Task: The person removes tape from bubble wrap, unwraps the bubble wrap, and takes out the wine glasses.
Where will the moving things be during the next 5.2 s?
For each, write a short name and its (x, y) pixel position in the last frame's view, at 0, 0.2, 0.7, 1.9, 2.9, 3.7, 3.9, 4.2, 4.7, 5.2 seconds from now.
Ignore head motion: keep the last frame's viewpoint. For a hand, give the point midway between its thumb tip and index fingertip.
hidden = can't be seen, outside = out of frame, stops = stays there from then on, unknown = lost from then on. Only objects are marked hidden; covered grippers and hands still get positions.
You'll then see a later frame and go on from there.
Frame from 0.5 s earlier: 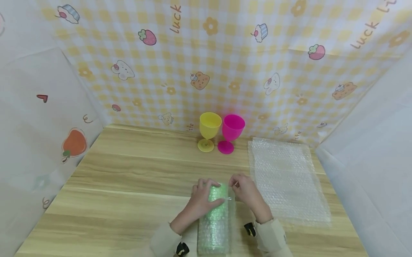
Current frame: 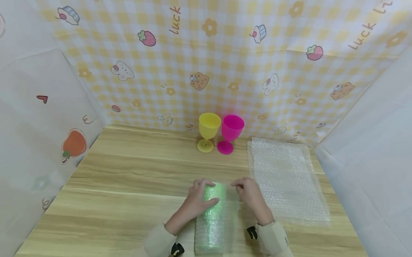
green plastic wine glass: (212, 211) (208, 211) (204, 212) (195, 213) (188, 210) (180, 206) (178, 209) (171, 211) stops
clear bubble wrap sheet: (214, 219) (215, 219) (214, 219) (210, 218) (206, 215) (204, 217) (200, 217) (194, 217) (193, 217) (194, 212)
left hand: (214, 194) (208, 193) (204, 194) (199, 199) (184, 197) (183, 212) (166, 207) (155, 203) (156, 193) (159, 188)
right hand: (233, 188) (236, 190) (235, 194) (221, 174) (216, 195) (217, 215) (217, 215) (218, 214) (221, 200) (222, 198)

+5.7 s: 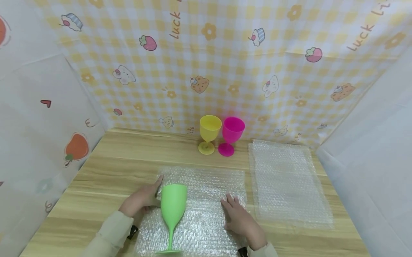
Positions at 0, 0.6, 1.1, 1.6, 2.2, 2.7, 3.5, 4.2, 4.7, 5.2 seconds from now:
green plastic wine glass: (173, 213) (173, 213) (173, 213) (178, 215) (183, 196) (174, 166) (186, 147) (185, 139) (186, 134) (186, 134)
left hand: (160, 192) (157, 193) (155, 208) (170, 239) (181, 221) (179, 168) (183, 161) (189, 168) (188, 158) (174, 168)

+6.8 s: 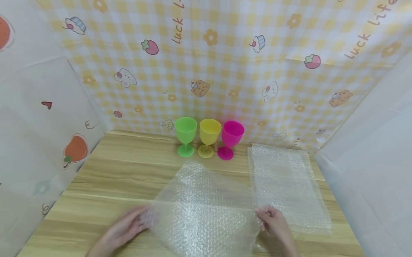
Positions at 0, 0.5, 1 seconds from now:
clear bubble wrap sheet: (202, 214) (241, 215) hidden
left hand: (149, 210) (212, 235) unknown
right hand: (256, 215) (296, 226) unknown

